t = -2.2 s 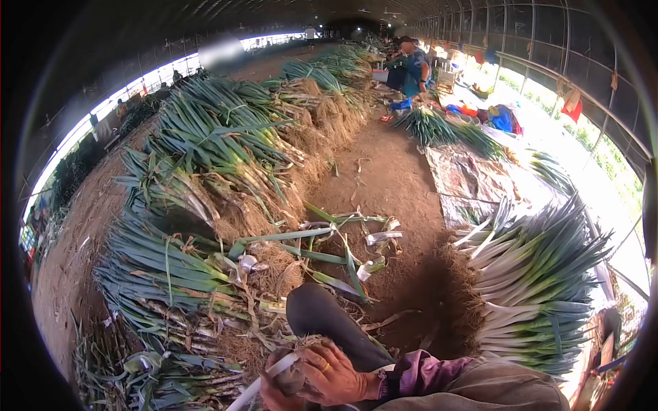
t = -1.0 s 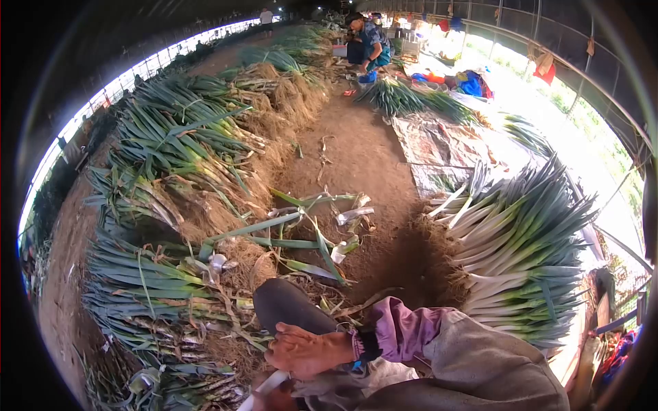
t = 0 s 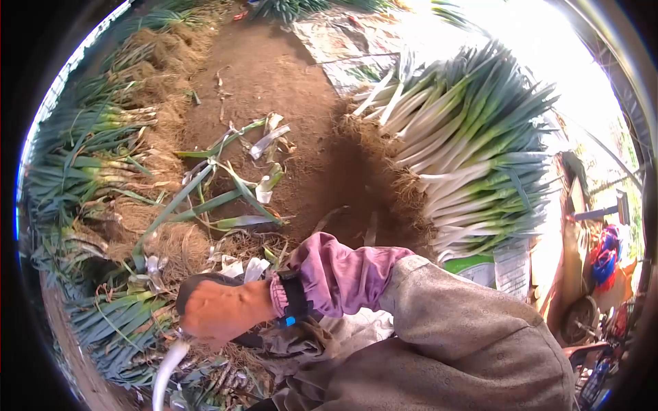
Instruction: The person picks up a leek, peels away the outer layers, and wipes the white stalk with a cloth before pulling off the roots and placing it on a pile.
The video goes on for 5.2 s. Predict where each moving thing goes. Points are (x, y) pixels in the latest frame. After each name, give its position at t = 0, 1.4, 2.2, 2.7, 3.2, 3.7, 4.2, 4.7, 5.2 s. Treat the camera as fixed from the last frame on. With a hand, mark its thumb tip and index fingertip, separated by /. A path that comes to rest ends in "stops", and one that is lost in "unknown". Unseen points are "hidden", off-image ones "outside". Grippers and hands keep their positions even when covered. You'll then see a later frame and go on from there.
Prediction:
leek with white stalk and roots: (164, 376) (463, 179) hidden hidden hidden hidden hidden hidden hidden
thick leek with green leaves: hidden hidden hidden hidden (235, 404) (232, 404) (217, 400) (175, 408) (147, 368)
grey-beige wiping cloth: (329, 341) (357, 332) (285, 344) (294, 329) stops
left hand: outside (354, 347)/(332, 323) (265, 403)/(255, 395) (229, 373)/(230, 369) (265, 377)/(269, 373) (235, 378)/(239, 377) (218, 373)/(218, 367) (208, 406)/(193, 410) outside
right hand: (202, 332)/(206, 321) (402, 189)/(396, 192) (238, 342)/(233, 338) (259, 345)/(253, 338) (201, 351)/(191, 349) (205, 376)/(199, 369) (213, 373)/(209, 361) (152, 401)/(141, 382) (114, 373)/(120, 369)

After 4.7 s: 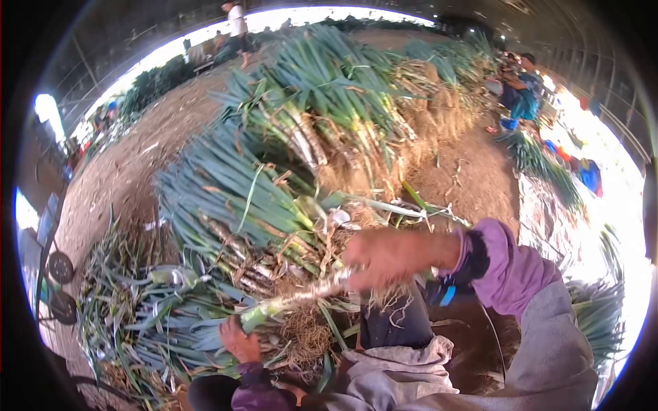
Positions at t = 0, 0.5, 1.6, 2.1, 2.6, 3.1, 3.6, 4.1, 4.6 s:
thick leek with green leaves: (276, 305) (274, 254) (214, 314) (255, 312) (299, 320) (306, 299) (302, 293) (252, 353) (272, 323)
long green leek leaf: hidden hidden (419, 309) (360, 280) stops
green leek leaf with dirty sheath: hidden hidden hidden hidden hidden hidden (358, 358) (397, 147) (363, 240)
left hand: (249, 327)/(232, 313) (226, 325)/(211, 313) (225, 354)/(219, 350) (260, 381)/(262, 371) (329, 370)/(314, 346) (318, 360)/(317, 349) (299, 341)/(293, 331) (231, 397)/(228, 387) (260, 381)/(260, 374)
right hand: (352, 288)/(355, 269) (355, 234)/(331, 235) (454, 189)/(439, 205) (309, 301)/(309, 295) (331, 301)/(320, 277) (332, 322)/(324, 320) (318, 316)/(313, 319) (463, 184)/(462, 181) (324, 321)/(316, 297)

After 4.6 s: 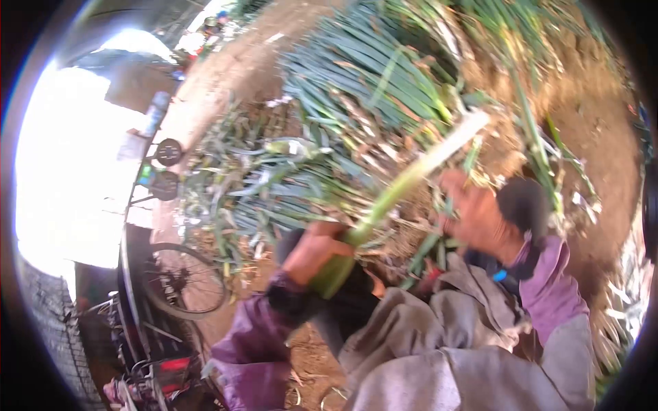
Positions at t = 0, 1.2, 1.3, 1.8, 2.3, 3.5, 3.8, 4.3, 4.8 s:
thick leek with green leaves: (382, 203) (400, 231) (394, 233) (370, 245) (386, 246) (435, 252) (405, 257) (387, 237) (403, 228)
pale strip of leek skin: hidden (487, 158) (503, 154) (559, 154) hidden hidden hidden hidden hidden
white strip of leek skin: hidden hidden hidden hidden (429, 187) (513, 137) (552, 124) hidden hidden
left hand: (346, 258)/(350, 250) (359, 266)/(358, 249) (357, 270)/(353, 253) (338, 283)/(333, 268) (360, 274)/(355, 261) (369, 294)/(364, 274) (346, 301)/(337, 292) (335, 298)/(331, 286) (327, 287)/(345, 269)
right hand: (441, 212)/(442, 181) (506, 120)/(498, 124) (529, 121)/(532, 117) (536, 108)/(544, 90) (410, 242)/(402, 228) (539, 126)/(538, 125) (570, 145)/(571, 124) (480, 162)/(468, 125) (495, 136)/(488, 125)

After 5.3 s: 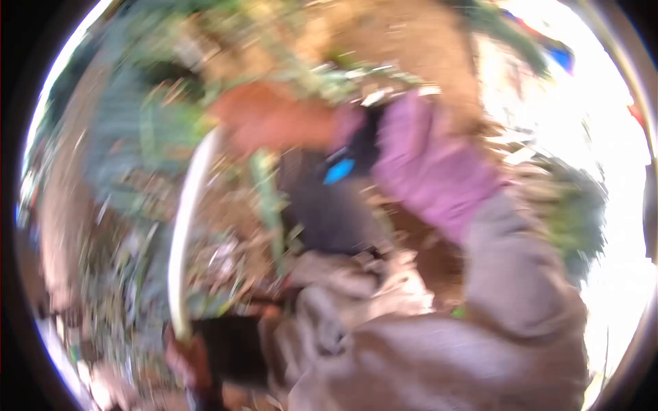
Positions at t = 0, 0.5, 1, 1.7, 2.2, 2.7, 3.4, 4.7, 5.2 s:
thick leek with green leaves: (179, 257) (386, 89) (569, 195) (549, 188) hidden hidden hidden hidden hidden
slender leek with green leaves: hidden hidden hidden hidden hidden (195, 261) (175, 258) (147, 224) (90, 318)
left hand: (190, 341)/(167, 329) outside (358, 216)/(370, 175) (262, 283)/(249, 260) (264, 288)/(261, 279) (224, 254)/(220, 253) (199, 257)/(198, 258) (168, 230)/(155, 235) (117, 345)/(122, 345)
right hand: (239, 143)/(234, 128) (417, 191)/(412, 191) (523, 201)/(519, 207) (492, 170)/(500, 172) (381, 211)/(378, 205) (387, 239)/(384, 233) (376, 232)/(375, 227) (157, 210)/(180, 202) unknown

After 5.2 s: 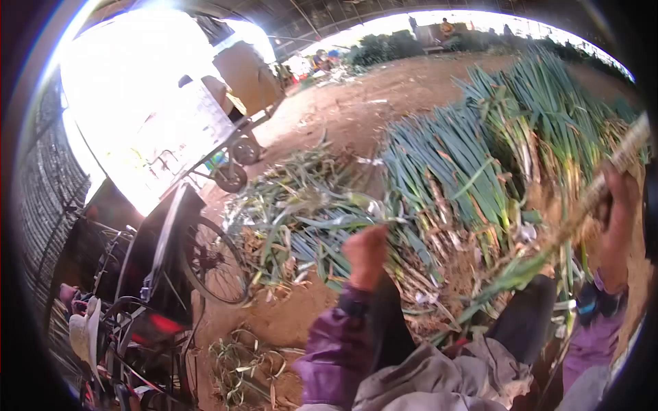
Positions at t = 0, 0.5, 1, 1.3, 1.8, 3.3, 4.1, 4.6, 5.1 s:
slender leek with green leaves: (550, 245) (517, 226) (514, 198) (477, 212) (431, 207) (444, 229) (476, 269) (466, 248) (506, 279)
leek leaf with long papery sheath: hidden hidden hidden hidden hidden (468, 208) (603, 186) (472, 184) (555, 196)
left hand: (379, 231)/(380, 236) (491, 261)/(491, 230) (497, 238)/(498, 229) (473, 230)/(474, 231) (426, 228)/(436, 233) (448, 244)/(452, 240) (461, 299)/(464, 298) (461, 279)/(469, 281) (478, 316)/(478, 317)
right hand: (611, 164)/(605, 179) (591, 111)/(574, 124) (509, 204)/(505, 203) (497, 221)/(499, 231) (493, 210)/(493, 215) (499, 220)/(508, 223) unknown

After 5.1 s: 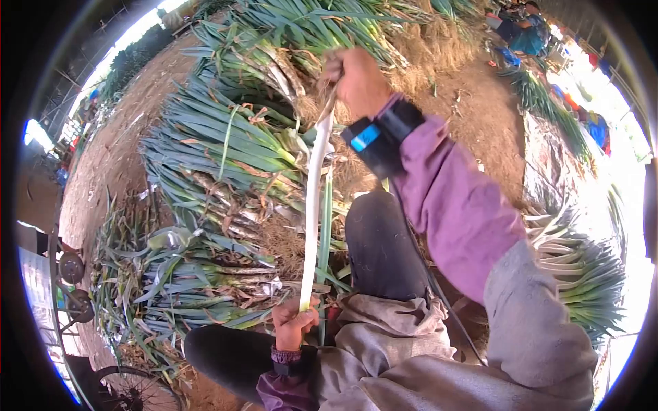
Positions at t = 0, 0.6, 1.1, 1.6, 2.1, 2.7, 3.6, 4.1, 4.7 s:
slender leek with green leaves: (311, 247) (330, 201) (311, 180) (188, 245) (250, 262) (280, 252) (336, 291) (341, 296) (369, 279)
grey-beige wiping cloth: (391, 316) (391, 316) (391, 316) (391, 316) (338, 297) (267, 284) (354, 196) (452, 177) (332, 289)
leek leaf with long papery sheath: (329, 98) (359, 168) stops
left hand: (311, 313)/(315, 304) (309, 257)/(301, 247) (236, 244)/(231, 233) (185, 328)/(171, 319) (237, 329)/(223, 322) (275, 326)/(265, 324) (314, 364)/(306, 359) (311, 379)/(303, 371) (340, 364)/(335, 362)
right hand: (336, 54)/(323, 56) (389, 29)/(353, 52) (438, 48)/(414, 52) (336, 244)/(350, 223) (322, 305)/(325, 303) (272, 293)/(277, 288) (377, 154)/(368, 178) (477, 143)/(447, 145) (382, 253)/(350, 268)

